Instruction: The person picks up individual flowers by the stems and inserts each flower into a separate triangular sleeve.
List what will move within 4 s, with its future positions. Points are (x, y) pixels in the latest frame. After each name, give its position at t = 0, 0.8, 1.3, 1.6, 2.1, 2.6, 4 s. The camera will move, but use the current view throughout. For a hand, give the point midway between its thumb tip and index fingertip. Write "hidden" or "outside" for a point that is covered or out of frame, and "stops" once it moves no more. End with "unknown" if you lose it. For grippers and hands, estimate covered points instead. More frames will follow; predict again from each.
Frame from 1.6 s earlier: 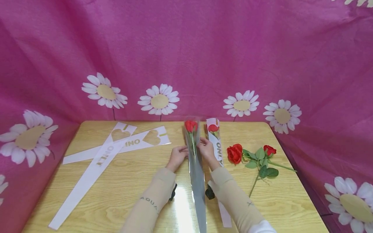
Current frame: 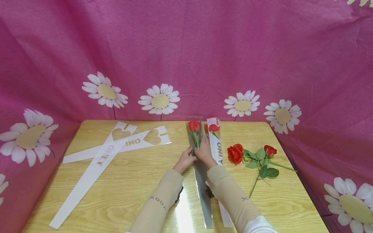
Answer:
rose in clear gray sleeve: (200, 170) (202, 159) stops
white ONLY triangular sleeve: (125, 144) (125, 144) (125, 144) (125, 144) (127, 145) (133, 147) (149, 153)
left hand: (197, 149) (172, 146) (158, 139) (157, 139) (158, 142) (167, 146) (181, 144)
right hand: (202, 140) (186, 145) (179, 143) (176, 142) (175, 143) (177, 142) (182, 148)

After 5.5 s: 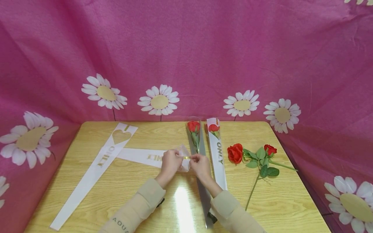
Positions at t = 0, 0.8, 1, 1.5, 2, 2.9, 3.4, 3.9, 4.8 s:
red rose with leafy stem: (260, 171) (260, 171) (260, 171) (260, 171) (260, 171) (260, 170) (260, 171) (260, 170) (245, 150)
right hand: (193, 158) (197, 160) (197, 160) (199, 157) (244, 141) (266, 158) (266, 161) (266, 157) (256, 145)

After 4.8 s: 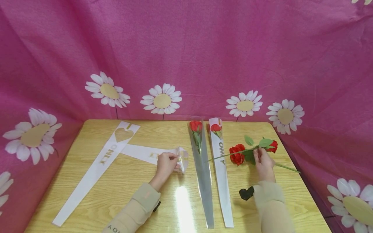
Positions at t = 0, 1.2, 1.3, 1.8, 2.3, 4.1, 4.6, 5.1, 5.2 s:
white ONLY triangular sleeve: (147, 154) (148, 155) (147, 155) (147, 157) (144, 157) (154, 169) stops
red rose with leafy stem: (248, 150) (229, 140) (228, 140) (222, 140) (218, 143) (209, 150) stops
left hand: (182, 156) (183, 156) (183, 156) (186, 158) (187, 155) (193, 149) stops
right hand: (259, 146) (243, 137) (243, 137) (236, 136) (231, 139) (220, 146) unknown

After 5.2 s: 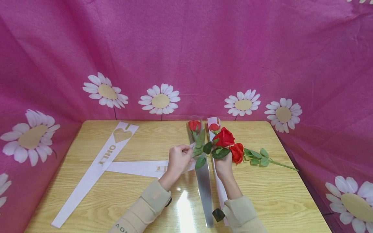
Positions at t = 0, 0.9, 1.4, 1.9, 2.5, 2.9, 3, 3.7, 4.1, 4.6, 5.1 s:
white ONLY triangular sleeve: (154, 169) (154, 171) (154, 169) (153, 159) (155, 161) (162, 162) (163, 161) (179, 155) (179, 157) (178, 160) (177, 160)
red rose with leafy stem: (204, 149) (200, 154) (200, 154) (198, 157) (198, 156) (202, 151) (202, 149) (196, 142) (196, 143) (195, 144) (193, 145)
left hand: (194, 148) (195, 146) (196, 146) (198, 147) (198, 146) (199, 139) (198, 138) (191, 129) stops
right hand: (214, 144) (205, 146) (205, 149) (202, 152) (204, 151) (214, 139) (215, 138) (210, 134) (211, 130) (211, 128) (208, 137)

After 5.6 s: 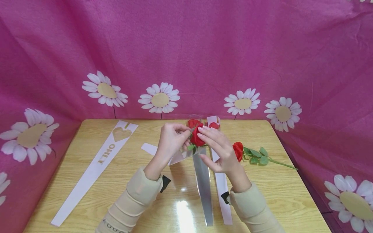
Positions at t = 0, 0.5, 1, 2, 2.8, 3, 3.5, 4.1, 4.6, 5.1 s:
white ONLY triangular sleeve: (176, 158) (173, 156) (152, 156) (155, 156) (161, 156) (161, 157) (165, 159) (166, 159) (170, 165) (178, 170)
red rose with leafy stem: (190, 146) (186, 148) (182, 152) (182, 155) (190, 161) (191, 163) (184, 154) (183, 138) (179, 134) (177, 139)
left hand: (193, 131) (194, 131) (195, 131) (198, 134) (209, 142) (210, 142) (187, 142) (176, 139) (172, 139) (174, 144)
right hand: (201, 144) (196, 147) (195, 149) (208, 159) (188, 163) (189, 162) (193, 156) (199, 140) (189, 136) (185, 142)

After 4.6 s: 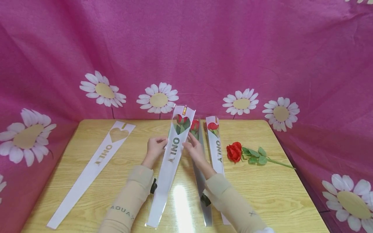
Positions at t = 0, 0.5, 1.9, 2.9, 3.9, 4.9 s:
white ONLY triangular sleeve: (169, 165) (177, 170) stops
white ONLY triangular sleeve: (94, 167) (94, 167) (94, 167) (94, 167) (96, 168) (108, 169)
left hand: (171, 139) (173, 144) (172, 148) (125, 148) (95, 162) (112, 164)
right hand: (188, 136) (184, 143) (184, 144) (148, 163) (122, 171) (116, 170)

